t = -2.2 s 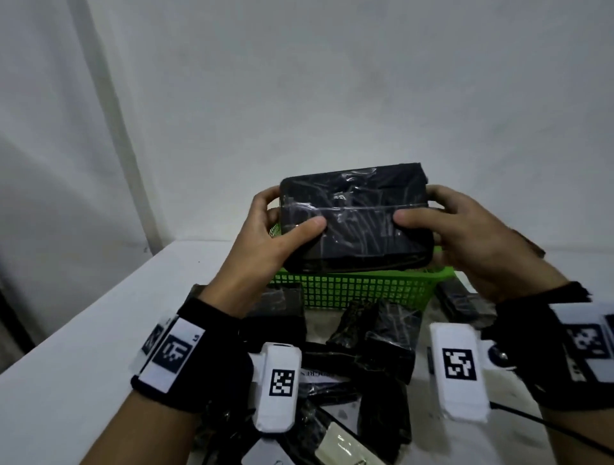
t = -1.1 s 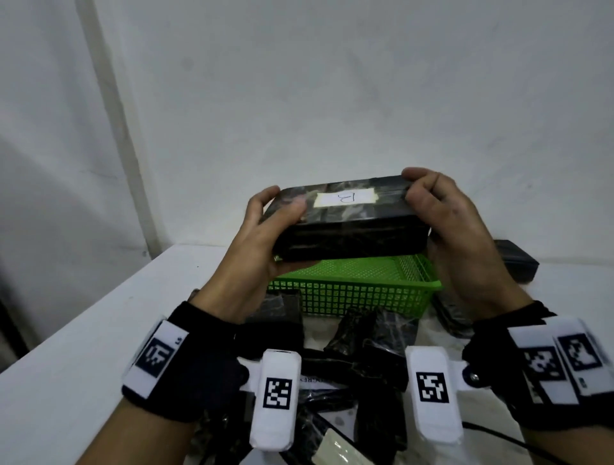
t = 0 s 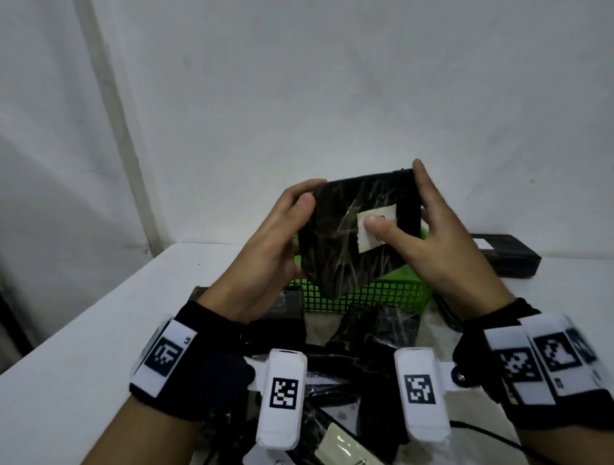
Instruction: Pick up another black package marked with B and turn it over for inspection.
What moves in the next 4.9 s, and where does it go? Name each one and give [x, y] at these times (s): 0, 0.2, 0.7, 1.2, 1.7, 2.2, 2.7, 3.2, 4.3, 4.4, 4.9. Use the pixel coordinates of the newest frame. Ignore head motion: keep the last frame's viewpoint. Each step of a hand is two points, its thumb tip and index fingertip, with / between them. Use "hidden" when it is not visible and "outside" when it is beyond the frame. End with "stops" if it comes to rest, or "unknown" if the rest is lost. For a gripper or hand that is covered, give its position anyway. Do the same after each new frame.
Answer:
wide black package marked B: [359, 230] [352, 228] [347, 234] [341, 216] [360, 217] [369, 218] [370, 220] [347, 232] [351, 213] [353, 215] [383, 212]
left hand: [312, 196]/[331, 188] [318, 189]/[334, 181] [330, 197]/[341, 213] [326, 224]/[320, 198] [337, 217]/[341, 201] [339, 266]/[336, 187] [349, 272]/[347, 186] [345, 225]/[320, 213] [342, 270]/[325, 162] [337, 268]/[328, 164] [371, 256]/[368, 164]
right hand: [371, 215]/[415, 154] [347, 232]/[380, 154] [351, 261]/[358, 169] [358, 197]/[368, 165] [360, 224]/[373, 189] [408, 183]/[359, 187] [401, 212]/[380, 174] [365, 214]/[362, 178] [380, 198]/[360, 162] [384, 210]/[359, 170] [389, 209]/[377, 184]

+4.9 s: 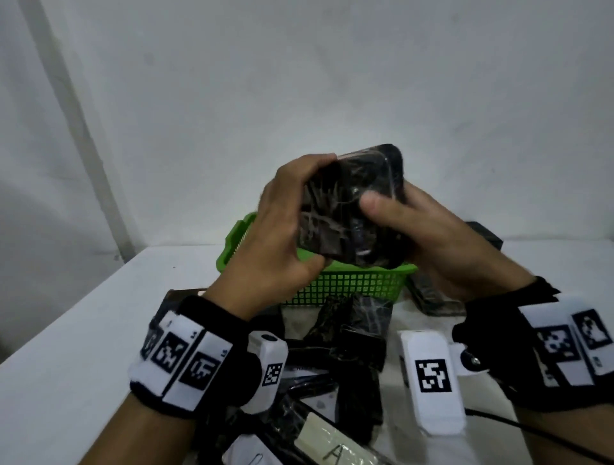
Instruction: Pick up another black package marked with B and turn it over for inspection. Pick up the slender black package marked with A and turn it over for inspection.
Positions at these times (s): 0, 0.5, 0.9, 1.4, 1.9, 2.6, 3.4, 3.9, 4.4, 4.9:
wide black package marked B: [351, 206] [535, 225] [515, 272] [520, 275] [507, 268] stops
slender black package with yellowish A label: [334, 447] [334, 447] [334, 447] [334, 447] [334, 447] [345, 463] [279, 215] [317, 216] [329, 215] [327, 216]
left hand: [340, 249]/[332, 160] [499, 240]/[493, 216] [500, 299]/[487, 298] [486, 260]/[488, 265] [330, 283]/[343, 296] [323, 454]/[327, 416] [260, 225]/[250, 203] [303, 220]/[291, 195] [313, 219]/[300, 197] [307, 205]/[304, 203]
right hand: [353, 204]/[342, 179] [538, 267]/[526, 204] [529, 312]/[497, 271] [504, 292]/[486, 255] [383, 392]/[355, 349] [359, 402]/[349, 367] [311, 213]/[314, 204] [328, 218]/[345, 203] [338, 217]/[354, 202] [336, 216]/[352, 199]

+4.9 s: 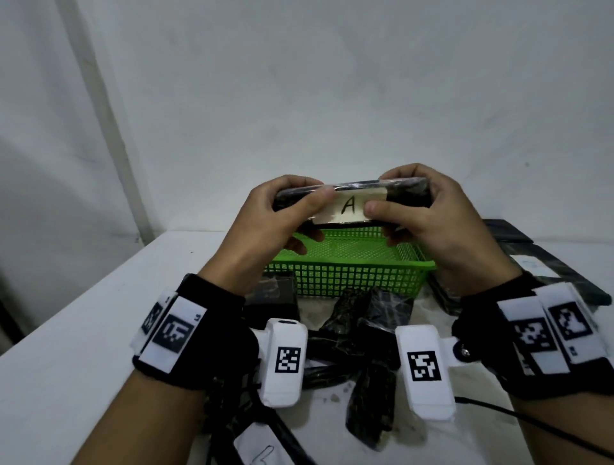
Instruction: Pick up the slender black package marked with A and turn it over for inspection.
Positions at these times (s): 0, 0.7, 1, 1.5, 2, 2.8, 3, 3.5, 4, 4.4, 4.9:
slender black package with yellowish A label: [351, 202] [353, 204] [349, 220] [354, 213] [352, 212] [354, 211] [356, 216] [343, 223] [333, 210] [352, 213] [352, 195]
left hand: [330, 190]/[326, 189] [332, 190]/[322, 185] [329, 217]/[325, 186] [335, 201]/[324, 184] [347, 208]/[329, 208] [325, 220]/[329, 201] [331, 224]/[327, 205] [344, 211]/[349, 228] [337, 207]/[335, 205] [357, 245]/[348, 228] [345, 239]/[341, 199]
right hand: [359, 203]/[377, 187] [365, 199]/[380, 183] [363, 208]/[377, 174] [360, 206]/[381, 171] [366, 205]/[380, 194] [369, 204]/[382, 173] [371, 212]/[387, 189] [357, 216]/[369, 164] [335, 252]/[325, 189] [354, 206]/[358, 175] [366, 193]/[354, 181]

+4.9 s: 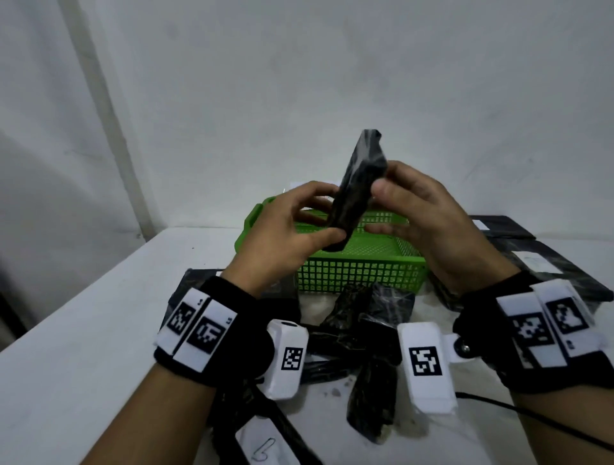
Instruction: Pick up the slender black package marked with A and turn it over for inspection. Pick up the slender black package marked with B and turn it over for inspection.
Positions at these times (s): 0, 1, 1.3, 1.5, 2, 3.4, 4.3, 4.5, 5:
slender black package with yellowish A label: [355, 190] [332, 199] [370, 212] [370, 211] [337, 212] [292, 178] [274, 230] [272, 236] [272, 236]
long black box package marked B: [259, 290] [259, 290] [259, 290] [259, 290] [259, 290] [259, 290] [259, 290] [259, 290] [172, 277]
left hand: [347, 234]/[343, 194] [342, 228]/[334, 192] [369, 265]/[353, 221] [358, 245]/[353, 221] [320, 228]/[323, 199] [228, 147]/[235, 148] [261, 194]/[265, 195] [239, 176]/[241, 183] [207, 262]/[188, 276]
right hand: [369, 188]/[357, 175] [361, 197]/[360, 165] [357, 199]/[360, 194] [356, 202]/[358, 190] [354, 206]/[323, 191] [305, 183]/[319, 164] [280, 218]/[289, 219] [279, 185]/[288, 188] [245, 314]/[230, 266]

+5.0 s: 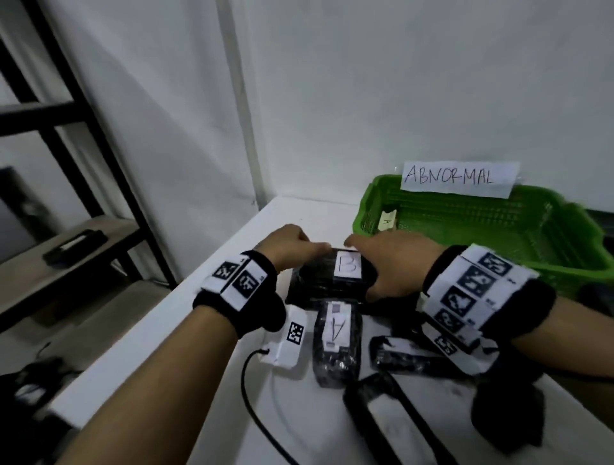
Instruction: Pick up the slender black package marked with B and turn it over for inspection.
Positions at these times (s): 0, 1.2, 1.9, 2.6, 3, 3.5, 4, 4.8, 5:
long black box package marked B: [343, 270] [515, 193] [528, 209] [517, 210] [524, 214] [527, 218] [536, 225] [549, 216] [552, 247]
left hand: [331, 243]/[310, 251] [499, 193]/[451, 173] [506, 187]/[461, 188] [477, 205]/[458, 172] [505, 207]/[453, 171] [503, 195]/[466, 181] [479, 214]/[456, 184] [488, 172]/[524, 175] [539, 197]/[539, 187]
right hand: [365, 297]/[350, 248] [545, 207]/[562, 182] [604, 185]/[609, 194] [560, 205]/[552, 199] [567, 206]/[581, 179] [570, 204]/[590, 201] [587, 195]/outside [588, 212]/[592, 145] [566, 281]/[555, 166]

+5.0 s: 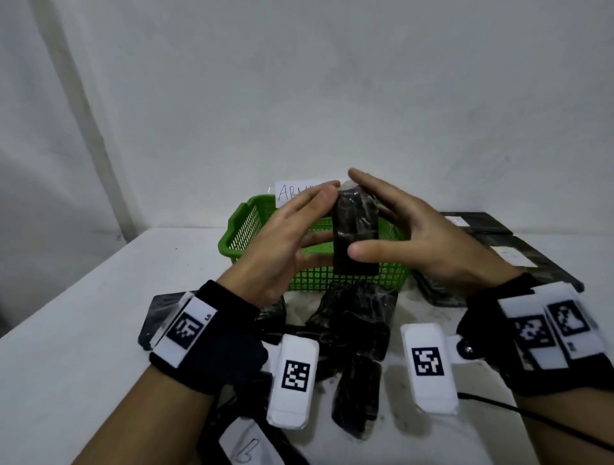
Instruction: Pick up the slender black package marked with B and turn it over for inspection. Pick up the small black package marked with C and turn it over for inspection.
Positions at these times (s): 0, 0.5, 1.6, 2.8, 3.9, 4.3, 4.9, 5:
long black box package marked B: [355, 230] [340, 199] [351, 210] [366, 196] [526, 313] [504, 328] [486, 322] hidden
left hand: [332, 188]/[344, 184] [338, 204]/[338, 201] [335, 244]/[333, 174] [348, 265]/[339, 158] [490, 295]/[476, 243] [514, 336]/[502, 333] [353, 266]/[365, 271] [321, 285]/[332, 285]
right hand: [352, 253]/[348, 164] [330, 243]/[342, 153] [357, 206]/[357, 176] [404, 160]/[359, 155] [547, 355]/[515, 284] [516, 353]/[481, 305] [392, 305]/[378, 277] [353, 313]/[341, 287]

